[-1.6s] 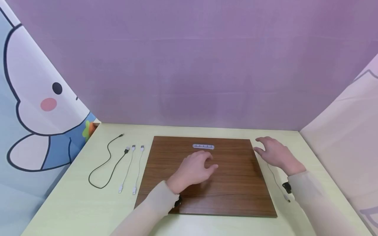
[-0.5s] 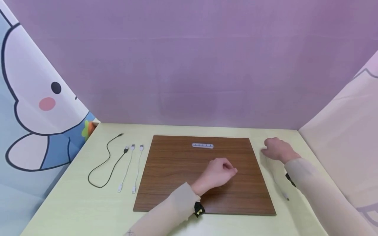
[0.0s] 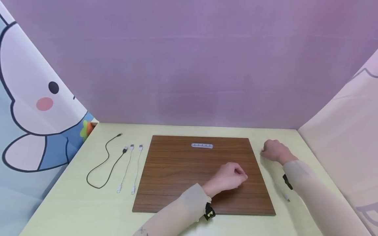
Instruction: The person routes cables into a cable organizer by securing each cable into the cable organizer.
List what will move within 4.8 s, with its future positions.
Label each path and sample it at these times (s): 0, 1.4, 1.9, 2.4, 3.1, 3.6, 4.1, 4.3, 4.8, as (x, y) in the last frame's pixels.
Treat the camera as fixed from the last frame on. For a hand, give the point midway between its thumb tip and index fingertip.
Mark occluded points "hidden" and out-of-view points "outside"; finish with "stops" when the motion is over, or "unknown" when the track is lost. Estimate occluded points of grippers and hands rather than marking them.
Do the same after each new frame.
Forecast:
short white USB cable: (274, 178) (269, 175) (269, 172) (266, 171) (257, 168) (248, 164) (240, 162) (237, 160) (228, 156)
left hand: (246, 178) (261, 183) (269, 181) (269, 175) (261, 180) (248, 178) (239, 176) (236, 175) (228, 171)
right hand: (264, 154) (261, 151) (262, 149) (259, 148) (253, 143) (245, 141) (236, 137) (232, 135) (222, 130)

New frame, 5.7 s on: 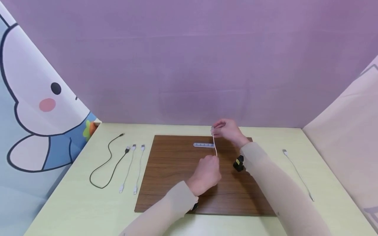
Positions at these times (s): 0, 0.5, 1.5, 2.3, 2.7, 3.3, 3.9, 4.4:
short white USB cable: (217, 154) (210, 155) (209, 156) stops
right hand: (211, 129) (207, 132) (206, 137) (206, 137) (206, 138) (206, 139) (216, 140) (243, 147)

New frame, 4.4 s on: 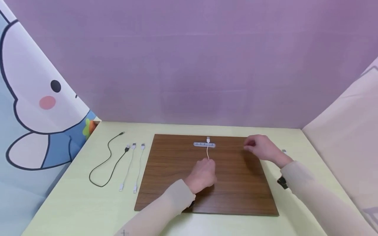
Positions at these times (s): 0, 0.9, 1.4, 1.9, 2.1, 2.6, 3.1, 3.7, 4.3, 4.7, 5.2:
short white USB cable: (285, 151) (285, 151) (285, 151) (291, 166) (293, 172) (288, 169) (282, 167) (270, 157) (257, 149) (243, 149) (232, 147)
left hand: (212, 178) (210, 177) (210, 177) (211, 176) (211, 176) (211, 176) (210, 177) (218, 169) (228, 161) (234, 160) (235, 164)
right hand: (243, 147) (281, 142) (284, 151) unknown

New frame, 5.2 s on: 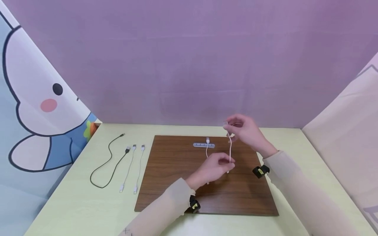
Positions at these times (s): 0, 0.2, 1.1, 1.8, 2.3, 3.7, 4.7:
short white USB cable: (230, 147) (229, 147) (217, 146) (215, 149) (213, 152) stops
left hand: (234, 164) (232, 164) (221, 163) (217, 165) (215, 168) (212, 171) (216, 174)
right hand: (223, 125) (222, 123) (215, 122) (212, 128) (210, 132) (209, 136) (210, 138)

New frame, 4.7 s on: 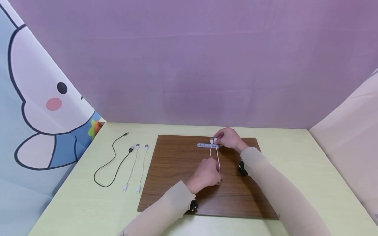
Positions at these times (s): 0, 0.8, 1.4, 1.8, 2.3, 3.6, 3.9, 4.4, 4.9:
left hand: (219, 177) (222, 182) (218, 180) (205, 165) (181, 149) (145, 149) (145, 149) (149, 149) (156, 147)
right hand: (213, 140) (214, 140) (215, 139) (212, 140) (205, 147) (193, 159) (191, 163) (189, 170) (181, 171)

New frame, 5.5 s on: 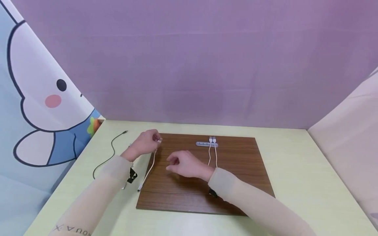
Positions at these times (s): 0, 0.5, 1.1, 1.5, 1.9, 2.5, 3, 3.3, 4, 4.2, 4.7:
short white USB cable: (152, 166) (159, 164) (166, 160) (171, 160) (180, 159) (190, 157) (200, 155) (203, 155) (208, 157) stops
left hand: (159, 142) (161, 140) (167, 135) (171, 134) (177, 133) (189, 132) (200, 131) (203, 130) (208, 132) stops
right hand: (166, 165) (156, 173) (164, 173) (171, 176) (181, 178) (192, 178) (200, 177) (203, 177) (208, 176) stops

